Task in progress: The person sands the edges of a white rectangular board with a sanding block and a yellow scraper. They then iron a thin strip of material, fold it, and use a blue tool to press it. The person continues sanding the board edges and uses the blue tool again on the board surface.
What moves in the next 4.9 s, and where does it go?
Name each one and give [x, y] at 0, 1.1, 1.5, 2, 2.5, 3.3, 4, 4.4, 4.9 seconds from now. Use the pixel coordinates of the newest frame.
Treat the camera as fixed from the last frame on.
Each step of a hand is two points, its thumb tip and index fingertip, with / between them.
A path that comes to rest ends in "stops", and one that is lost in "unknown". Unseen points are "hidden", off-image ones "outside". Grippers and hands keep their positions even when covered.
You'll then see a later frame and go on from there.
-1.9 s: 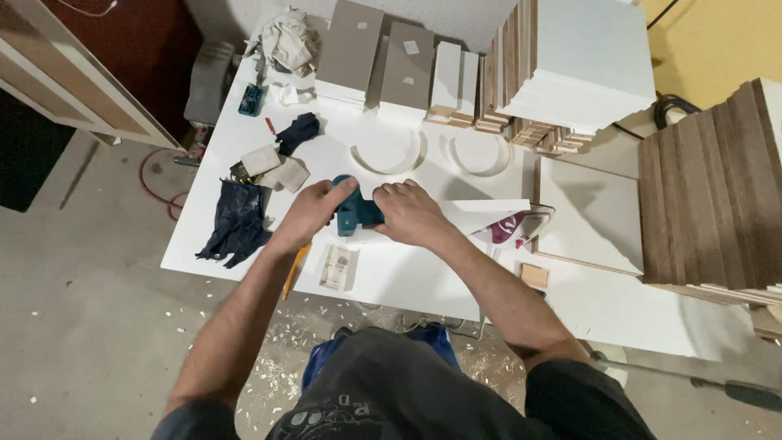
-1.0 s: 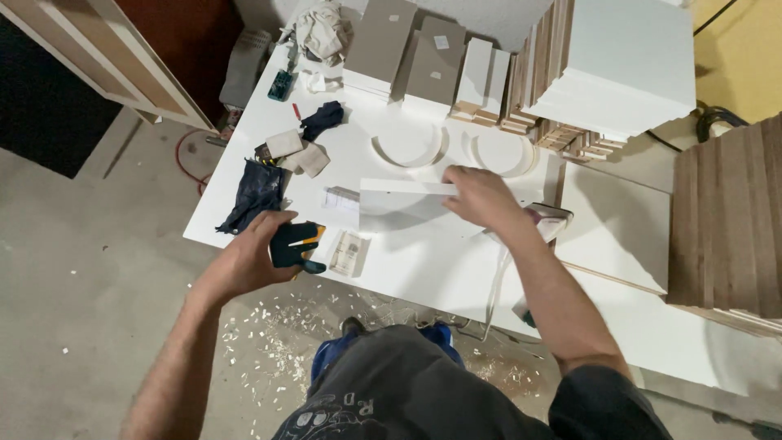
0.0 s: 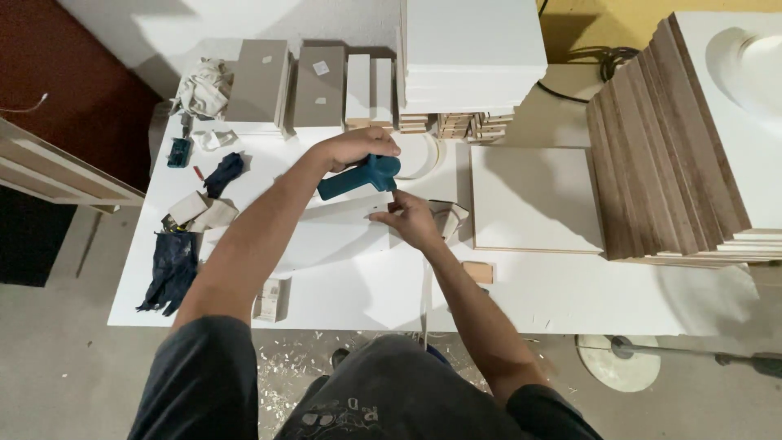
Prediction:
teal end cutter with handle: [367, 175] [385, 191] [386, 193] [449, 195] [556, 297] [534, 295] [534, 295] [534, 295] hidden
white rectangular board: [328, 232] [293, 235] [294, 238] [316, 233] [302, 239] [346, 300] [346, 287] stops
small teal edge trimmer: [472, 305] [472, 305] [472, 305] [472, 305] [472, 305] [472, 305] [472, 305] [463, 298] [297, 388]
left hand: [400, 150]/[394, 148] [371, 206]/[368, 183] [375, 209]/[373, 187] [334, 231]/[327, 182] [249, 262]/[237, 251] [284, 334]/[292, 332] [349, 319]/[362, 312] [362, 326]/[378, 303] [359, 321]/[378, 296]
right hand: [372, 217]/[386, 208] [398, 194]/[399, 189] [383, 201]/[392, 181] [460, 194]/[453, 175] [570, 296]/[570, 304] [392, 362]/[374, 353] [381, 352]/[368, 368] [464, 295]/[486, 292] [307, 389]/[315, 383]

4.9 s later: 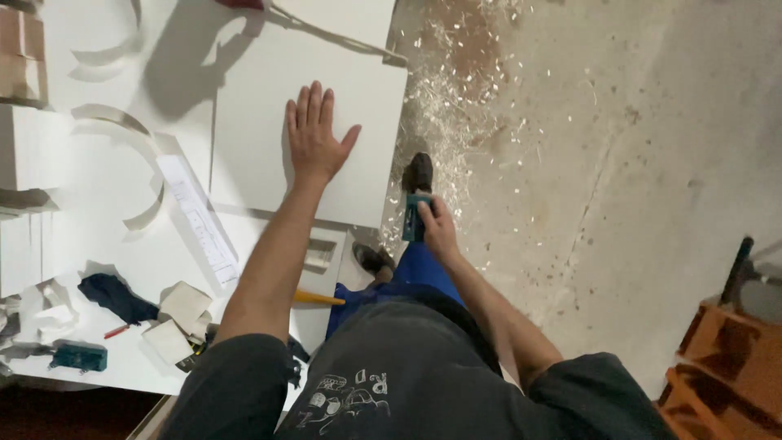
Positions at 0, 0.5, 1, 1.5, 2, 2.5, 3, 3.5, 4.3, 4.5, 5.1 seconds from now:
white rectangular board: [308, 126] [305, 135] [303, 133] [304, 126] [308, 124] [304, 130] [304, 132] [312, 156] [298, 139] stops
small teal edge trimmer: [417, 218] [383, 240] [386, 219] [421, 55] outside hidden hidden hidden hidden hidden outside
folded sandpaper sheet: [321, 253] [321, 253] [321, 253] [321, 253] [321, 253] [321, 253] [321, 253] [321, 253] [291, 269] [278, 309] [295, 331]
left hand: [358, 125]/[329, 90] [355, 129]/[327, 95] [360, 137]/[336, 100] [362, 134]/[348, 99] [361, 128]/[348, 98] [358, 124]/[346, 98] [356, 131]/[346, 104] [355, 135]/[343, 106] [217, 303]/[218, 301] [269, 292]/[256, 278] [286, 329]/[289, 325]
right hand: [422, 204]/[417, 195] [386, 229]/[386, 219] [383, 205]/[390, 195] [413, 34]/[420, 42] outside unknown

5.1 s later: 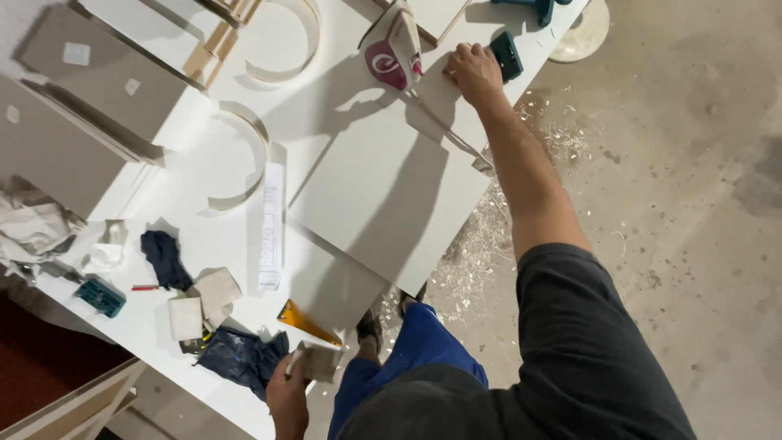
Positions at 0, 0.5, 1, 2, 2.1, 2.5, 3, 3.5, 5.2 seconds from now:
folded sandpaper sheet: [315, 362] [380, 309] [416, 409] [403, 429] [408, 429] outside [392, 433] [385, 403] [425, 275]
small wooden sanding block: [455, 71] [408, 323] [417, 392] [411, 410] [414, 409] [390, 418] [383, 396] [382, 379] hidden
left hand: [303, 355]/[303, 352] [372, 318]/[370, 299] outside outside outside outside outside/[389, 424] [395, 413]/[390, 400] [445, 202]/[445, 169]
right hand: [453, 78]/[451, 58] [411, 343]/[413, 315] [392, 414]/[423, 389] [393, 430]/[416, 427] [392, 430]/[423, 425] outside outside [380, 425]/[389, 419] [428, 277]/[434, 264]

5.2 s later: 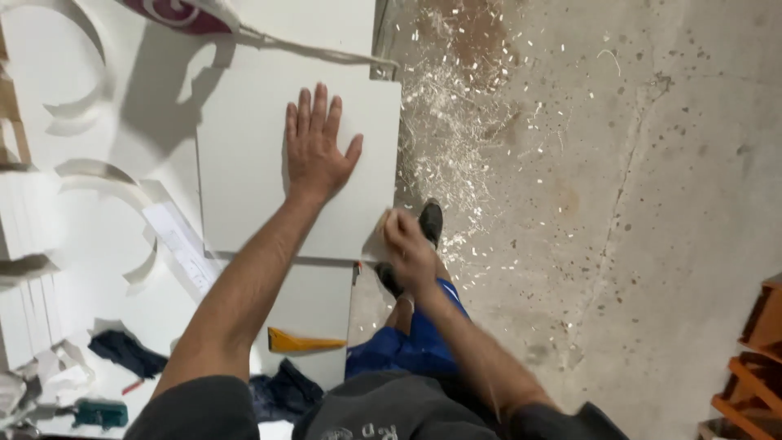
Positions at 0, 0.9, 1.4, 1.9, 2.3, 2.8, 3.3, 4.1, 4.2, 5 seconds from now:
folded sandpaper sheet: [386, 227] [391, 80] [388, 74] [385, 84] [382, 77] [397, 211] [385, 236] [385, 107] [388, 97] [380, 197]
small wooden sanding block: hidden hidden hidden hidden hidden hidden [378, 236] hidden hidden [375, 195]
right hand: [389, 228]/[387, 212] [387, 112]/[392, 100] [388, 105]/[388, 82] [381, 110]/[376, 92] [378, 101]/[373, 82] [389, 221]/[394, 203] [384, 242]/[382, 229] [379, 114]/[375, 114] [381, 113]/[373, 101] [381, 219]/[380, 205]

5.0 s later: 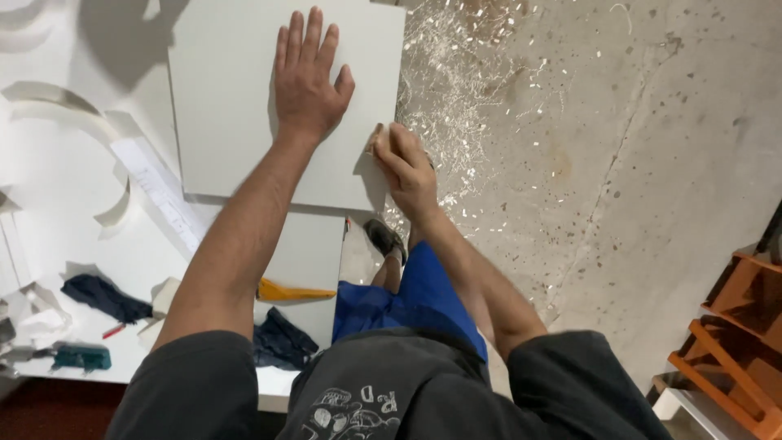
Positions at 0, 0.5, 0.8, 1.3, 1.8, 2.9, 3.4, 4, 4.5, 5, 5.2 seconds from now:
white rectangular board: [286, 100] [282, 96] [280, 95] [282, 101] [274, 90] [278, 101] [280, 98] stops
folded sandpaper sheet: [378, 142] [389, 18] [372, 109] [368, 79] [376, 15] [330, 241] stops
small wooden sanding block: [373, 139] hidden hidden hidden hidden [305, 234] stops
yellow scraper: [288, 291] [288, 291] [288, 291] [288, 291] [288, 291] [288, 295] [365, 235] [372, 180] [383, 73] [400, 76] [428, 130]
left hand: [343, 66]/[334, 25] [341, 69]/[333, 26] [339, 65]/[331, 22] [336, 67]/[327, 26] [332, 61]/[325, 19] [328, 63]/[323, 27] [329, 64]/[324, 28] [330, 63]/[324, 24] [329, 66]/[325, 27] [329, 62]/[326, 26] [348, 66]/[348, 53]
right hand: [379, 165]/[378, 149] [393, 63]/[381, 41] [368, 115]/[371, 122] [367, 88]/[371, 83] [387, 55]/[370, 35] [300, 300]/[303, 291] [361, 240]/[356, 244] [368, 181]/[366, 193] [381, 78]/[374, 85] [399, 90]/[393, 92] [425, 145]/[418, 138]

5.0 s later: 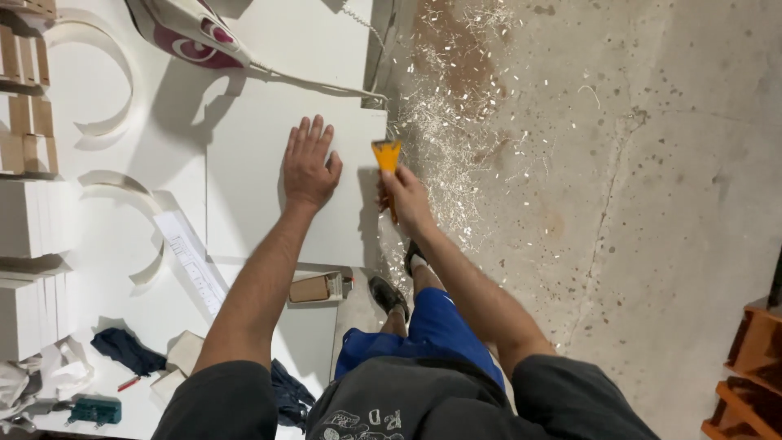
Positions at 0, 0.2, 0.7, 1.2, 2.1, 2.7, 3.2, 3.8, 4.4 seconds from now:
folded sandpaper sheet: [334, 287] [334, 287] [334, 287] [334, 287] [334, 287] [334, 287] [310, 296] [386, 263] [370, 262]
small wooden sanding block: [309, 288] [309, 288] [309, 288] [309, 288] [309, 288] [309, 288] [344, 273] [385, 254] [369, 257]
yellow scraper: [387, 163] [412, 203] [452, 261] [290, 332] [303, 336] stops
left hand: [333, 152]/[331, 127] [348, 155]/[348, 145] [480, 225]/[473, 225] [335, 177]/[323, 181] [306, 169]/[281, 145] [307, 167]/[283, 143] [305, 168]/[283, 145] [305, 165]/[282, 142] [312, 168]/[292, 142]
right hand: [387, 172]/[384, 173] [410, 214]/[405, 208] [442, 273]/[442, 264] [302, 336]/[297, 330] [372, 109]/[379, 116] [330, 319]/[338, 312] [324, 303]/[318, 291] [386, 272]/[390, 255] [377, 260]/[372, 248]

